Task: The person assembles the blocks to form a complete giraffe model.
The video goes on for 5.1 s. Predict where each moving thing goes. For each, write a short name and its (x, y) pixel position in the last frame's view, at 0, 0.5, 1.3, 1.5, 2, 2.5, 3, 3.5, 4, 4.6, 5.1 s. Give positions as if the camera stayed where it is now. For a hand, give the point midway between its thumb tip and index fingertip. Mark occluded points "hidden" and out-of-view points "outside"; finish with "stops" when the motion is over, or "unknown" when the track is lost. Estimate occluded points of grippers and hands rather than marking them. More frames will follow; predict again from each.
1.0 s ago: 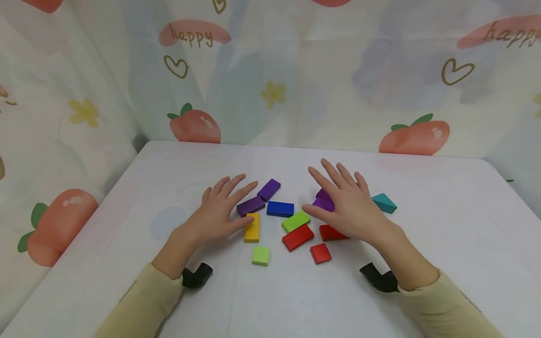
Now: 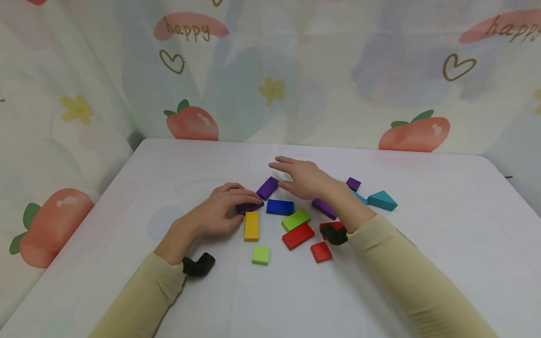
purple rectangular block: (249, 206) (230, 203) (227, 203) stops
purple rectangular block: (268, 188) (268, 188) (266, 191) (263, 191) (252, 201) (256, 212) (257, 214) stops
left hand: (261, 209) (244, 210) (259, 225) (257, 227) (255, 232) (256, 234) (262, 233) stops
right hand: (284, 175) (277, 184) (279, 190) (276, 190) (265, 201) (270, 211) (275, 211) (281, 208) (297, 205) (298, 207) (307, 219)

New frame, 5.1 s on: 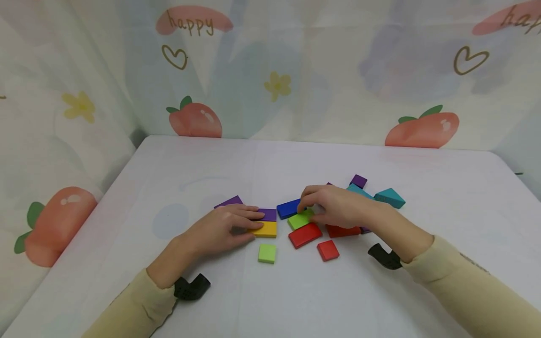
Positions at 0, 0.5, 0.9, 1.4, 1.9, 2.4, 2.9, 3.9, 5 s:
lime green rectangular block: (301, 219) (303, 226) (295, 229) (292, 230) stops
red rectangular block: (305, 235) (308, 244) (306, 249) stops
red square block: (328, 250) (332, 257) stops
right hand: (313, 217) (317, 228) (309, 231) (307, 233) (305, 233) (305, 232) (305, 233) (307, 214) (306, 215)

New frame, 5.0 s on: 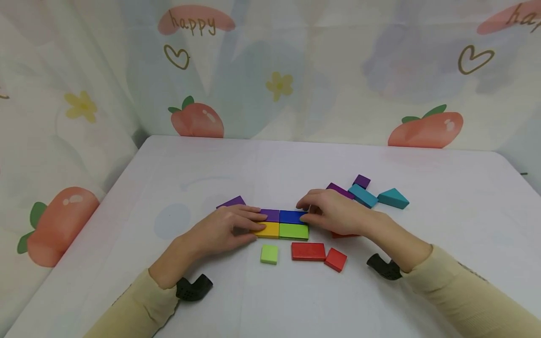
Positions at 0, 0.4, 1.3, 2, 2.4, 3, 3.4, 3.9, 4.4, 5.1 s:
red rectangular block: (308, 252) (308, 252) (305, 261) (306, 263) (305, 258) (303, 257) stops
bright violet rectangular block: (336, 204) (336, 204) (336, 204) (336, 204) (336, 204) (336, 204) (336, 204) (336, 204) (334, 204) (299, 199)
dark plum rectangular block: (340, 190) (340, 190) (340, 190) (340, 190) (340, 190) (340, 190) (340, 190) (340, 190) (340, 190) (330, 178)
right hand: (309, 215) (317, 236) (316, 263) (310, 267) (310, 264) (308, 262) (307, 260) (331, 218) (345, 210) (313, 201)

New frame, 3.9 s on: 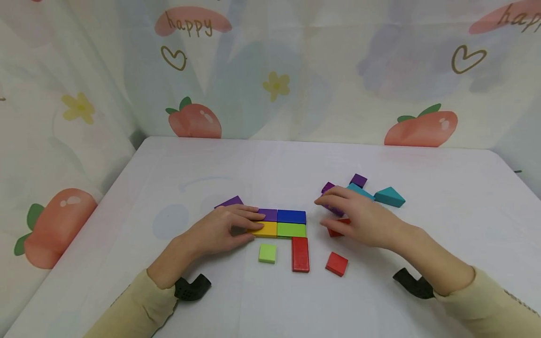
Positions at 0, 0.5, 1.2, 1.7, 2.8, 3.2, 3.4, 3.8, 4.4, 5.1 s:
bright violet rectangular block: (334, 208) (331, 202) (296, 198) (276, 197) (277, 197) (277, 197) (277, 197) (277, 197) (278, 197) (241, 219)
right hand: (328, 217) (343, 209) (310, 201) (292, 200) (307, 233) (307, 238) (308, 242) stops

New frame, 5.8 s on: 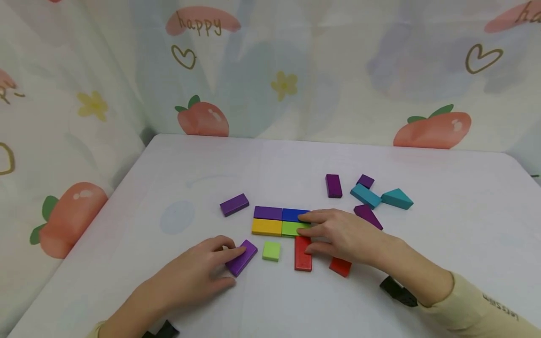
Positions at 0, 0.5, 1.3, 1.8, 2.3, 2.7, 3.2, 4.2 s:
bright violet rectangular block: (242, 257) (250, 255) (255, 253) stops
lime green square block: (271, 251) (271, 251) (271, 251) (271, 251) (271, 251) (271, 251) (274, 254) (247, 275)
left hand: (251, 265) (260, 265) (266, 264) (267, 261) (267, 260) (272, 258) (288, 255) (256, 281)

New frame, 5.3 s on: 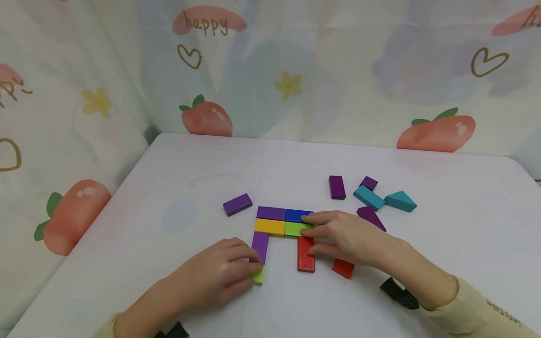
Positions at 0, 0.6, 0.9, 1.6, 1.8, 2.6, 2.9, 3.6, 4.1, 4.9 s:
red square block: (343, 269) (343, 269) (343, 269) (343, 269) (343, 269) (343, 269) (343, 266) (342, 256) (314, 285) (308, 290)
left hand: (269, 274) (279, 243) (278, 244) stops

